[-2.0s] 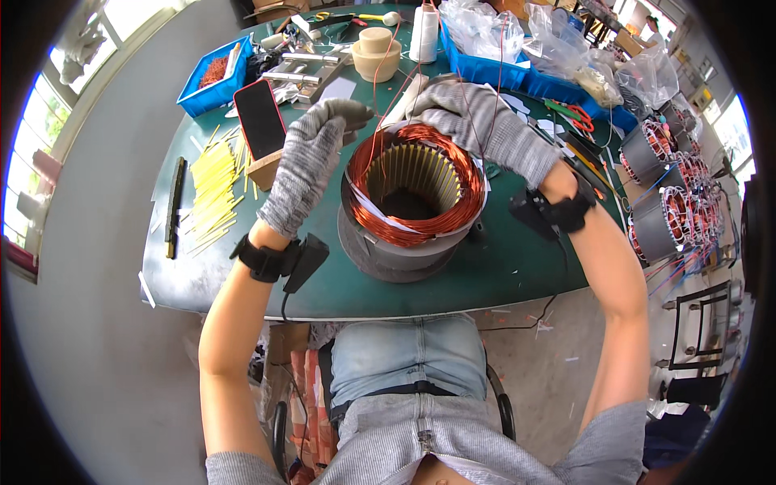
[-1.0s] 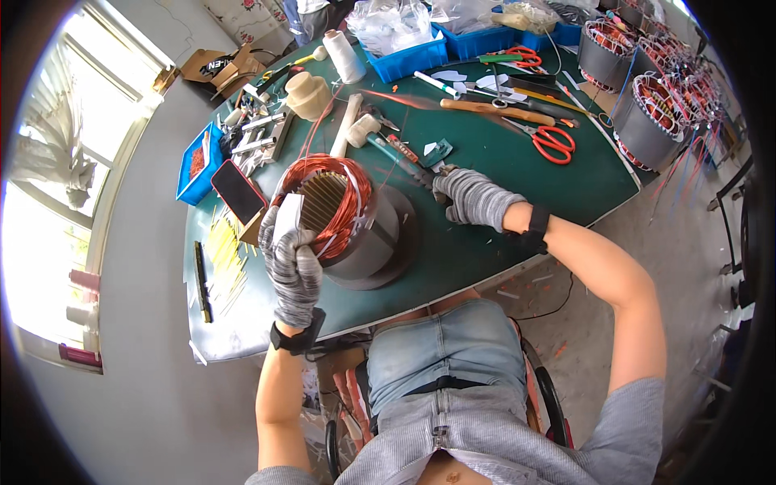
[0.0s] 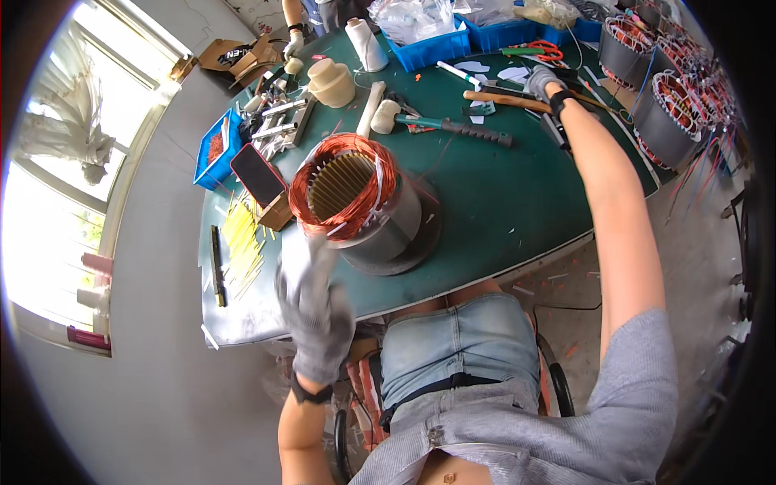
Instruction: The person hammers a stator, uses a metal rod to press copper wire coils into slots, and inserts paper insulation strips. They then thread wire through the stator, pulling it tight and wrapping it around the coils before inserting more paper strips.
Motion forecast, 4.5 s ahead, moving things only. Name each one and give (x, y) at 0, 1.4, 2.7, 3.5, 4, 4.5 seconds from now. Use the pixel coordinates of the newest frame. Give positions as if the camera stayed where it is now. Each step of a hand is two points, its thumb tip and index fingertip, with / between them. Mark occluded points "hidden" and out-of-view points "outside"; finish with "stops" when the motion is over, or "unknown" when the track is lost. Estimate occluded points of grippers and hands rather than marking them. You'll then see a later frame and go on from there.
stator with copper coils: (355, 200) (363, 200) (385, 195) (372, 198) (360, 201) (368, 217)
white insulation paper piece: (295, 249) (298, 169) (319, 135) (323, 128) (338, 175) hidden
left hand: (337, 277)/(327, 247) (340, 193)/(335, 182) (328, 164)/(328, 143) (325, 159)/(331, 132) (334, 208)/(347, 198) (374, 211)/(354, 193)
right hand: (524, 78)/(527, 74) (480, 145)/(477, 142) (359, 127)/(357, 121) (422, 87)/(418, 95) (471, 166)/(468, 164) (312, 172)/(318, 168)

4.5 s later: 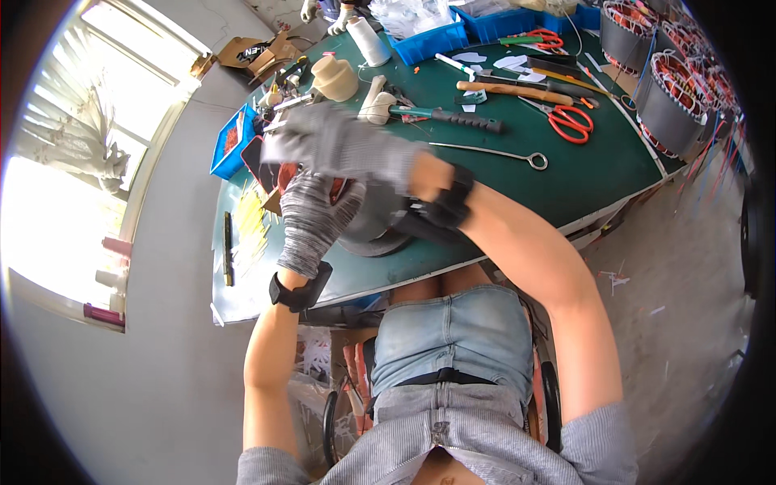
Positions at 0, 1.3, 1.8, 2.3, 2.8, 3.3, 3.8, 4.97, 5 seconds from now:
stator with copper coils: (352, 200) (343, 185) (343, 183) (364, 180) (364, 181) (354, 184) (356, 182) (348, 182) (347, 181)
white insulation paper piece: hidden (275, 122) (307, 125) (323, 114) (334, 118) hidden hidden hidden hidden
white insulation paper piece: hidden (422, 130) (413, 78) (431, 102) (418, 104) (404, 107) hidden hidden hidden
left hand: (356, 194)/(339, 178) (269, 136)/(290, 133) (315, 134)/(336, 121) (331, 130)/(344, 119) (339, 136)/(351, 123) (324, 126)/(344, 123) (333, 128)/(342, 127) (323, 127)/(331, 128) (323, 127)/(329, 129)
right hand: (289, 157)/(297, 154) (398, 114)/(401, 110) (382, 82)/(384, 84) (379, 107)/(384, 107) (360, 113)/(364, 113) (353, 115)/(358, 115) (350, 117)/(350, 114) (345, 122)/(343, 119) (343, 123)/(341, 120)

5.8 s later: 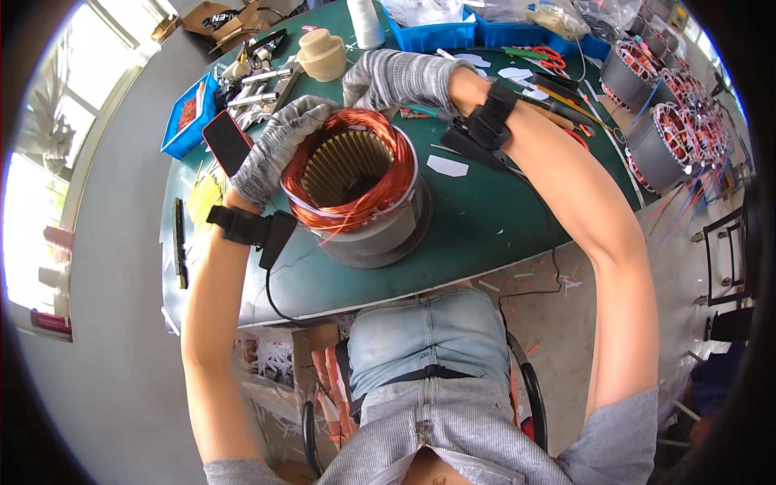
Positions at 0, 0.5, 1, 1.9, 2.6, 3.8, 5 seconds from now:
stator with copper coils: (358, 184) (357, 188) (365, 189) (356, 182) (364, 186) (364, 199) (358, 197)
metal rod with ring end: (485, 160) (485, 160) (485, 160) (481, 156) (467, 186) (461, 156) (462, 151)
left hand: (321, 111)/(337, 111) (312, 207)/(320, 195) (262, 211)/(256, 174) (319, 184)/(306, 179) (314, 167)/(304, 147) (334, 159)/(326, 146) (313, 168)/(313, 153)
right hand: (354, 118)/(353, 109) (403, 153)/(389, 150) (437, 206)/(438, 163) (475, 160)/(472, 148) (445, 192)/(433, 173) (387, 158)/(381, 142) (410, 164)/(403, 158)

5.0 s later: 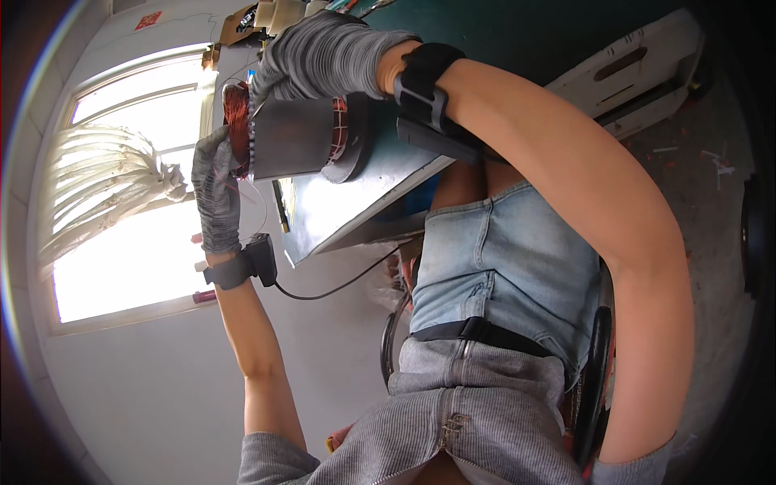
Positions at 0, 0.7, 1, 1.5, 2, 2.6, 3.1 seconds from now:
metal rod with ring end: (360, 15) (348, 13) (343, 12) (335, 12) (323, 15) (306, 15) hidden
left hand: (225, 146)/(231, 129) (225, 151)/(229, 129) (224, 150)/(229, 128) (224, 141)/(229, 124) (217, 142)/(222, 128) (218, 138)/(223, 129) (228, 126)/(225, 107)
right hand: (305, 76)/(302, 74) (277, 77)/(279, 70) (261, 71)/(262, 66) (268, 89)/(258, 85) (266, 93)/(257, 90) (260, 100)/(259, 95) (332, 57)/(325, 54)

